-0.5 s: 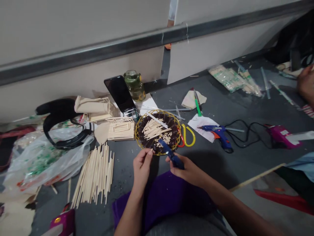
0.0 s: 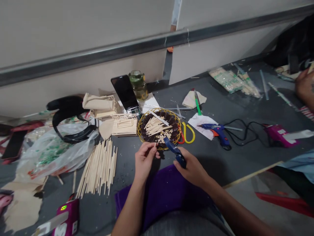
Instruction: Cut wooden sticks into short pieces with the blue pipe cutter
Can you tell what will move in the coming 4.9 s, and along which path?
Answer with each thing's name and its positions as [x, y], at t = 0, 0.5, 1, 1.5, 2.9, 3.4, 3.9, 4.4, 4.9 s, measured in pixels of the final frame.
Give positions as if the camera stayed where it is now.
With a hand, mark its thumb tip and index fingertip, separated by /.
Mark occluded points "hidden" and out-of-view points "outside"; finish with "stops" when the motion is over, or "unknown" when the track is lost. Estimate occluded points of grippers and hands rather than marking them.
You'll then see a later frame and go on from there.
blue pipe cutter: [176, 152] [169, 153] [169, 155] [170, 158] [173, 160] [172, 156] [171, 158] [173, 161] [172, 161]
left hand: [157, 147]/[158, 146] [162, 150]/[165, 156] [163, 152]/[165, 158] [164, 154]/[164, 162] [166, 154]/[159, 167] [165, 152]/[166, 156] [164, 154]/[165, 160] [167, 158]/[163, 168] [168, 158]/[162, 168]
right hand: [176, 161]/[173, 153] [176, 161]/[173, 149] [176, 163]/[172, 150] [175, 165]/[173, 160] [177, 169]/[177, 168] [174, 164]/[175, 164] [175, 167]/[175, 166] [179, 169]/[176, 166] [177, 169]/[175, 165]

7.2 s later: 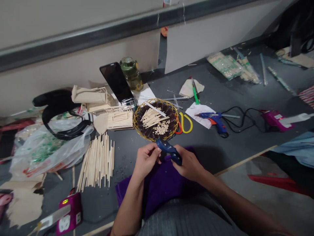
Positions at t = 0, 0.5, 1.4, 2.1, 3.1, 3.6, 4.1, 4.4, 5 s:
blue pipe cutter: [170, 151] [166, 147] [168, 142] [176, 143] [185, 133] [185, 136] [171, 154] stops
short wooden stick: hidden hidden [150, 137] [148, 137] [166, 148] [167, 148] [162, 147] stops
left hand: [164, 148]/[160, 154] [159, 142]/[158, 148] [151, 137]/[152, 140] [149, 137]/[150, 134] [166, 148]/[166, 148] [166, 147]/[168, 149] [162, 148]/[163, 149] [161, 148]/[163, 150] [162, 149]/[165, 153]
right hand: [174, 159]/[172, 156] [166, 154]/[166, 152] [169, 153]/[168, 150] [170, 155]/[169, 149] [172, 146]/[173, 143] [173, 147]/[174, 142] [176, 158]/[172, 149] [176, 158]/[171, 148] [178, 160]/[177, 156]

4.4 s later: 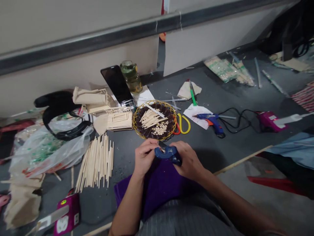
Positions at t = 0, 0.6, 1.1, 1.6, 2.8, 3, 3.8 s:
blue pipe cutter: [169, 153] [170, 154] [173, 152] [181, 146] [189, 138] [201, 132] [189, 155]
short wooden stick: [161, 148] [161, 147] [161, 145] [161, 143] [158, 140] [155, 138] [114, 147]
left hand: [160, 148]/[162, 150] [161, 148]/[164, 152] [165, 147]/[167, 148] [161, 144]/[162, 144] [159, 142]/[159, 138] [157, 141]/[156, 137] [111, 153]/[117, 154]
right hand: [174, 158]/[169, 148] [176, 160]/[175, 155] [176, 158]/[176, 157] [181, 152]/[177, 141] [181, 147]/[177, 141] [191, 141]/[186, 132] [185, 159]/[178, 150]

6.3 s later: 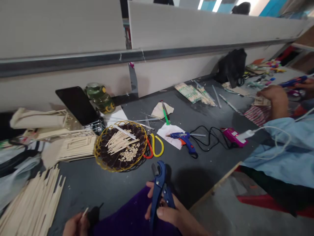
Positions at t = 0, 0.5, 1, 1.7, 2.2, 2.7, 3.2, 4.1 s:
blue pipe cutter: [160, 191] [155, 185] [152, 174] [138, 153] [115, 162] [114, 167] [116, 176] [121, 175]
short wooden stick: hidden hidden [98, 201] [89, 158] [88, 163] hidden hidden hidden
right hand: [156, 212]/[148, 193] [149, 205]/[148, 197] [148, 189]/[148, 188] [126, 166]/[121, 152] [120, 170]/[117, 155] [119, 174]/[116, 157] [122, 182]/[116, 164] [125, 183]/[120, 168]

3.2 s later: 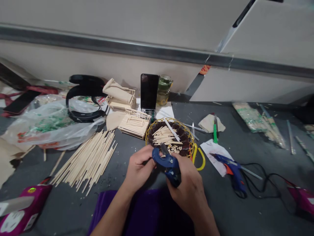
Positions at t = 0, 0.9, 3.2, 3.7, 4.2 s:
blue pipe cutter: [168, 165] [171, 166] hidden [177, 176] [179, 182]
left hand: [161, 157]/[165, 159] [165, 159]/[168, 162] [167, 168]/[170, 175] [170, 169]/[170, 177] [174, 174]/[170, 179]

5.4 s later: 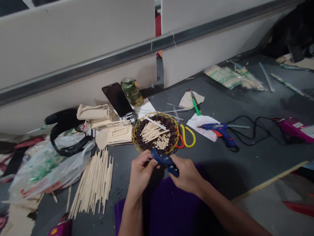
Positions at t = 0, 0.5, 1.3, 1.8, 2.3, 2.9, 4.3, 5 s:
blue pipe cutter: [166, 162] [164, 157] [177, 151] [168, 158] [177, 144] [185, 145] [166, 160] [168, 163]
short wooden stick: hidden hidden [149, 151] [152, 153] [160, 162] [156, 158] hidden hidden
left hand: [160, 158]/[160, 165] [157, 154]/[159, 158] [149, 151]/[150, 149] [151, 154]/[153, 151] [158, 158]/[160, 159] [157, 157]/[159, 161] [154, 159]/[157, 167] [157, 159]/[159, 168]
right hand: [173, 170]/[169, 166] [171, 166]/[168, 164] [173, 162]/[171, 158] [170, 164]/[166, 151] [164, 157]/[166, 151] [173, 155]/[174, 149] [171, 168]/[165, 161] [170, 172]/[165, 166]

